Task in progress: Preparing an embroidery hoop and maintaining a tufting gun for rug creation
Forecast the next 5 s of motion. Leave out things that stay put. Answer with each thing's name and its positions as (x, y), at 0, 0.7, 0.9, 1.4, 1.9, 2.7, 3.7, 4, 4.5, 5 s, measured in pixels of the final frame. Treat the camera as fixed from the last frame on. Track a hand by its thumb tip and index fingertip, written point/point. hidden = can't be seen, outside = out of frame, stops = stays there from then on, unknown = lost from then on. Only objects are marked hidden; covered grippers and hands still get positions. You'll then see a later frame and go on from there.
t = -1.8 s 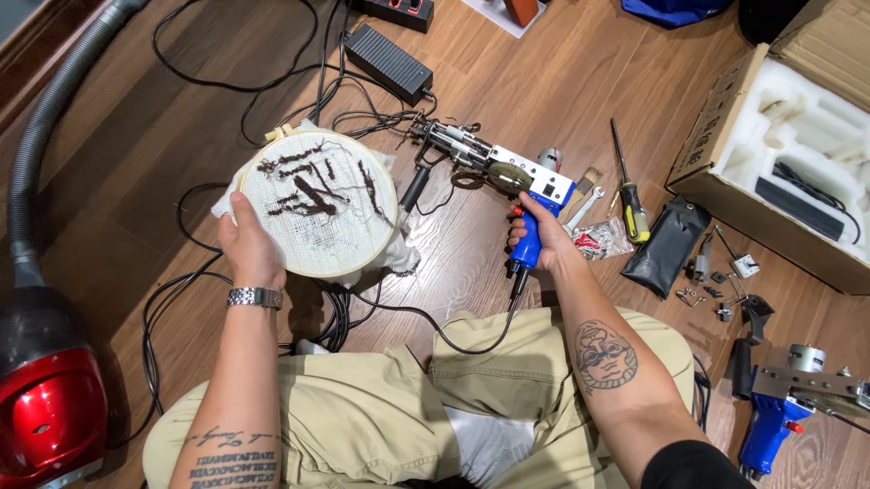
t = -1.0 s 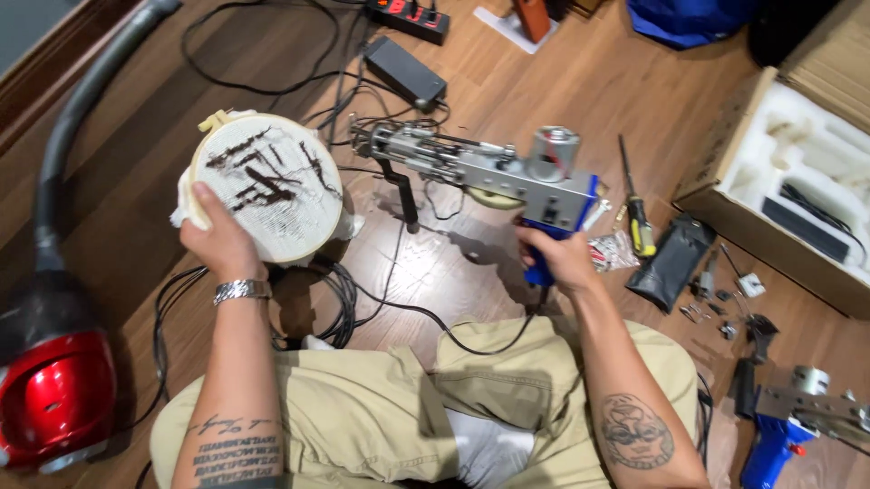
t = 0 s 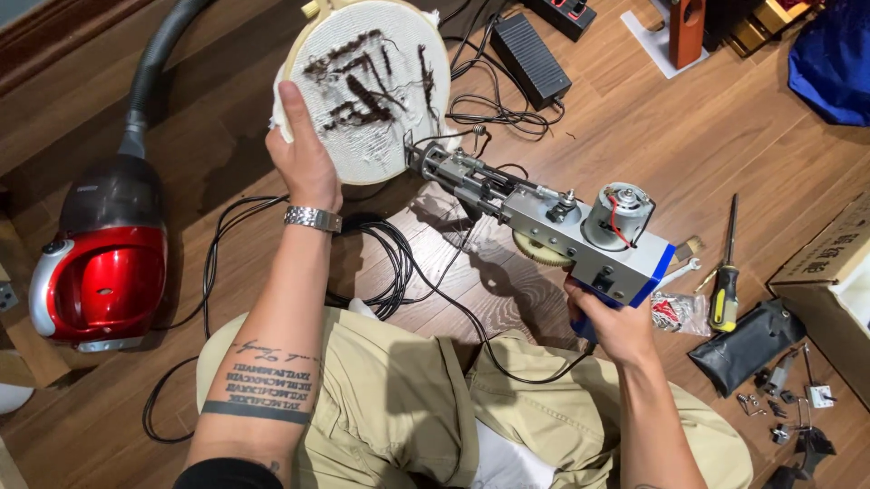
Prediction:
embroidery hoop with white cloth: (367, 92) (381, 73) (377, 79) (380, 77) (390, 95) (366, 102) (301, 99) (354, 115) (406, 183) (391, 187)
silver tufting gun with blue handle: (551, 224) (534, 231) (523, 233) (537, 229) (553, 229) (578, 222) (639, 216) (653, 215) (660, 214) (661, 218)
left hand: (286, 92)/(318, 116) (285, 95)/(338, 132) (283, 92)/(335, 122) (286, 87)/(346, 110) (307, 92)/(358, 114) (266, 95)/(321, 89) (203, 119)/(255, 105) (262, 99)/(307, 95) (368, 149)/(358, 156) (343, 160)/(314, 157)
right hand: (572, 291)/(576, 286) (561, 310)/(561, 299) (558, 315)/(553, 293) (564, 313)/(555, 287) (573, 312)/(563, 285) (589, 310)/(587, 288) (645, 303)/(641, 278) (659, 302)/(653, 273) (663, 304)/(655, 268) (671, 306)/(665, 277)

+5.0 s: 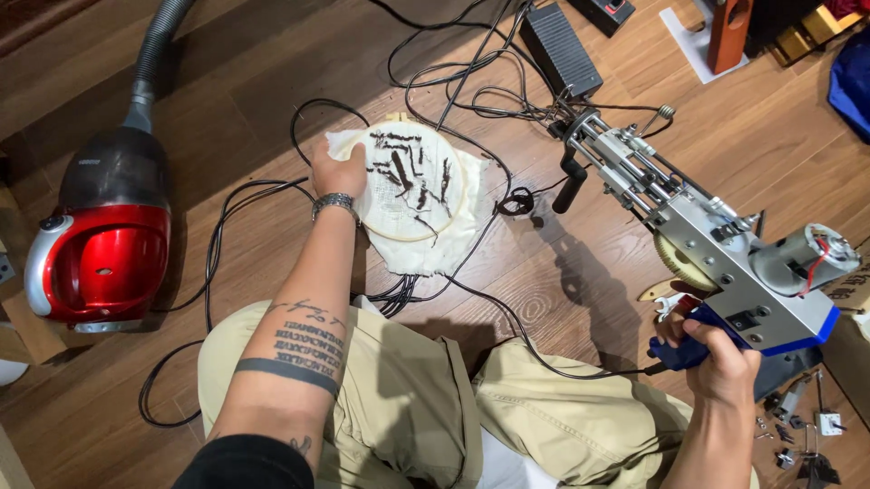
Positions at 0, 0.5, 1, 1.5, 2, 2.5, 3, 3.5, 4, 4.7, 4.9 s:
embroidery hoop with white cloth: (406, 181) (429, 173) stops
silver tufting gun with blue handle: (693, 234) (671, 243) (629, 220) (651, 227) (648, 206) (583, 178) (583, 172) (585, 166) (574, 162) (586, 163) (587, 162)
dark brown yarn strand: (517, 202) (517, 202) (517, 202) (517, 202) (517, 202) (590, 157) (592, 161) (600, 158) (579, 161) (607, 154) (616, 147)
left hand: (358, 148)/(326, 143) (543, 238)/(534, 177) (552, 224)/(543, 220) (550, 214)/(529, 236) (560, 228)/(545, 256) (556, 233)/(539, 249) (559, 227)/(549, 248) (557, 224)/(548, 249) (555, 225)/(543, 248) (553, 220)/(537, 248) (550, 217)/(543, 242)
right hand: (697, 326)/(692, 295) (692, 335)/(668, 306) (661, 311)/(639, 282) (729, 296)/(645, 265) (742, 234)/(758, 225) (598, 161)/(618, 139) (616, 151)/(620, 148) (620, 147)/(630, 138) (594, 148)/(602, 136) (629, 150)/(639, 135) (648, 144)/(656, 130)

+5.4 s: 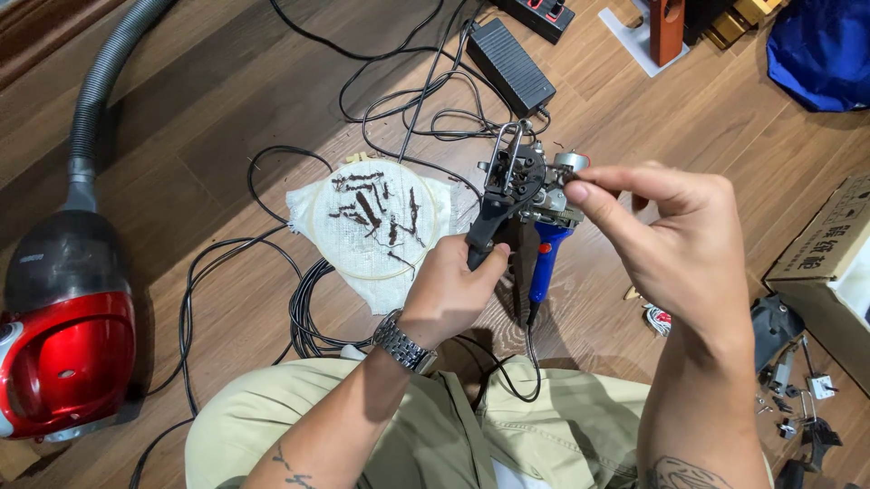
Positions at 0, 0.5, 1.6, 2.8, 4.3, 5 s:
silver tufting gun with blue handle: (523, 190) (525, 188) (526, 198) (526, 200) (566, 238) (560, 234)
dark brown yarn strand: (564, 173) (551, 221) (523, 139) (536, 136) (543, 226) (490, 220)
left hand: (502, 254)/(496, 279) (497, 251)/(491, 281) (472, 256)/(456, 279) (471, 261)/(453, 282) (507, 285)/(487, 289) (504, 282)/(484, 295)
right hand: (574, 196)/(576, 175) (561, 239)/(548, 226) (537, 169)/(503, 129) (547, 161)/(528, 130) (563, 217)/(541, 225) (498, 203)/(500, 212)

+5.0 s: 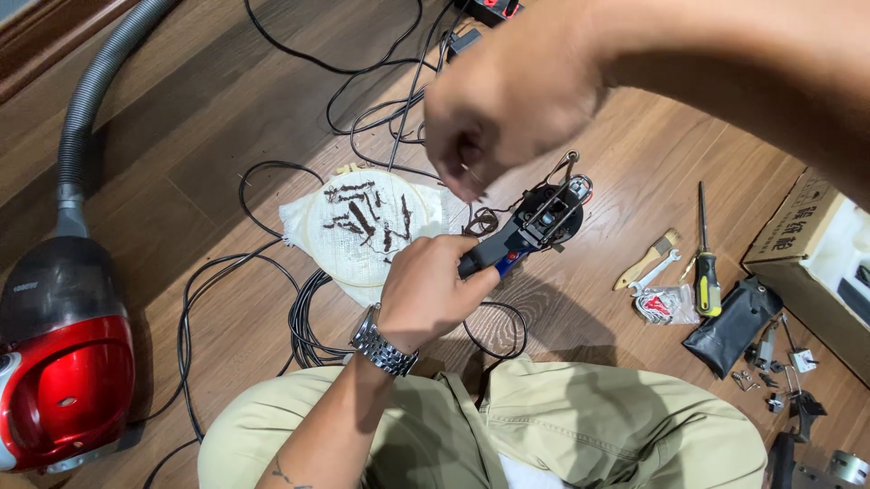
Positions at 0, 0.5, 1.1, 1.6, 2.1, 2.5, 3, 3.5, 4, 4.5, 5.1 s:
silver tufting gun with blue handle: (544, 220) (531, 215) (519, 192) (526, 193) (525, 193) (521, 193) (521, 191) (521, 191) (526, 193) (520, 183) (558, 175)
dark brown yarn strand: (476, 211) (476, 220) (541, 204) (545, 213) (545, 221) (540, 208) (535, 208) (536, 213) (536, 221) (501, 220) (471, 220)
left hand: (493, 270)/(475, 285) (489, 266)/(471, 287) (486, 258)/(485, 269) (494, 258)/(488, 268) (493, 257)/(484, 266) (491, 254)/(489, 267) (490, 258)/(487, 270) (492, 256)/(491, 275) (494, 259)/(489, 274) (481, 251)/(475, 270) (448, 238)/(432, 260)
right hand: (482, 191)/(485, 201) (477, 28)/(479, 19) (560, 207)/(546, 203) (553, 209)/(545, 211) (568, 205)/(573, 184) (542, 192)/(557, 198) (543, 196)/(545, 194) (545, 202)/(550, 205) (552, 223)/(554, 217) (621, 188)/(627, 173) (714, 200)/(661, 208)

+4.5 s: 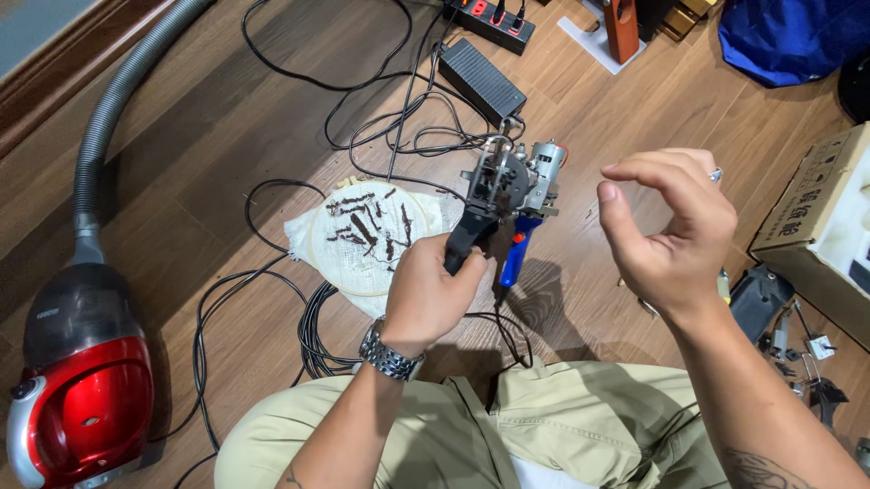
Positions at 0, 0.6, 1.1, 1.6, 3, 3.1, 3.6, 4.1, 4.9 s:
silver tufting gun with blue handle: (510, 190) (547, 180) (587, 219) (594, 222) (582, 220) (582, 220) (585, 221) (590, 227) (616, 231)
dark brown yarn strand: (497, 228) (469, 229) (469, 229) (469, 229) (469, 229) (469, 229) (469, 229) (469, 229) (529, 237)
left hand: (476, 259)/(471, 278) (444, 248)/(429, 271) (457, 264)/(445, 282) (488, 253)/(475, 280) (478, 255)/(472, 280) (479, 256)/(481, 277) (481, 256)/(471, 283) (491, 248)/(475, 246) (526, 261)/(530, 263)
right hand: (606, 190)/(610, 175) (704, 196)/(653, 206) (684, 286)/(617, 271) (646, 287)/(619, 278) (636, 276)/(608, 275) (636, 275)/(609, 275) (647, 278)/(620, 282) (659, 296)/(610, 290) (689, 299)/(628, 291)

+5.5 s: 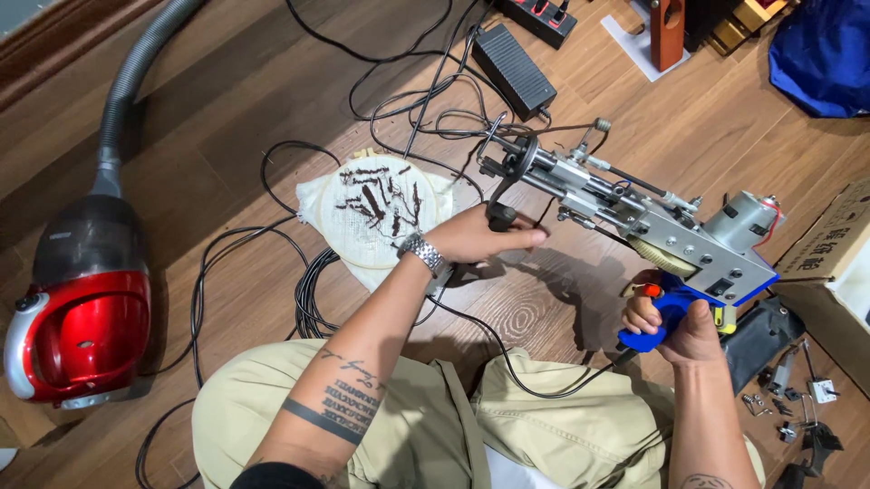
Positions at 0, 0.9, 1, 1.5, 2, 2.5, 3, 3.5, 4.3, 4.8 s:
silver tufting gun with blue handle: (646, 224) (651, 233) (651, 234) (655, 235) (662, 233) (657, 231) (659, 230) (665, 230) (655, 233) (631, 250)
dark brown yarn strand: (544, 217) (545, 234) (545, 234) (540, 234) (488, 239) (491, 150) (468, 147) (469, 153) (504, 143) (498, 174)
left hand: (539, 236)/(537, 238) (525, 256)/(527, 264) (526, 257)/(527, 264) (520, 264)/(506, 266) (470, 205)/(475, 203) (476, 166)/(484, 151) (448, 154)/(453, 157) (446, 154)/(450, 146) (476, 183)/(491, 139) (481, 178)/(488, 171)
right hand: (704, 304)/(643, 283) (717, 315)/(655, 295) (721, 315)/(657, 291) (722, 319)/(657, 290) (727, 319)/(658, 291) (720, 320)/(657, 294) (722, 321)/(659, 294) (726, 320)/(666, 289) (719, 322)/(662, 296) (700, 337)/(647, 298)

